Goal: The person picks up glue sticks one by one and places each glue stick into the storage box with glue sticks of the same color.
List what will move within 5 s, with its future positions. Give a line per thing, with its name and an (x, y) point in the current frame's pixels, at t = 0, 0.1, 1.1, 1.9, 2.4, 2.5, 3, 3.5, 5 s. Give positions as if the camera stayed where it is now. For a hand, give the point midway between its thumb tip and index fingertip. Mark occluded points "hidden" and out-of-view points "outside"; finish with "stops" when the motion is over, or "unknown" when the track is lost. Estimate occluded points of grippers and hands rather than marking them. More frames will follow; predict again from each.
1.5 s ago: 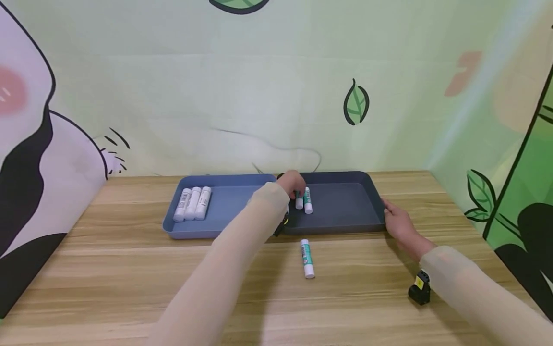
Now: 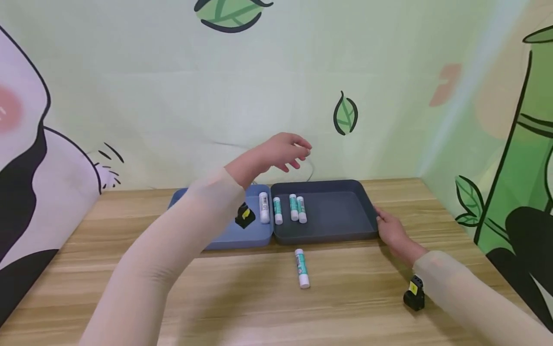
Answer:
green and white glue stick: (302, 268) (302, 268) (302, 268) (302, 266) (302, 266) (301, 266) (299, 264) (300, 252) hidden
left hand: (304, 156) (304, 156) (291, 232) (296, 250) (296, 254) (296, 254) (295, 252) (297, 237) unknown

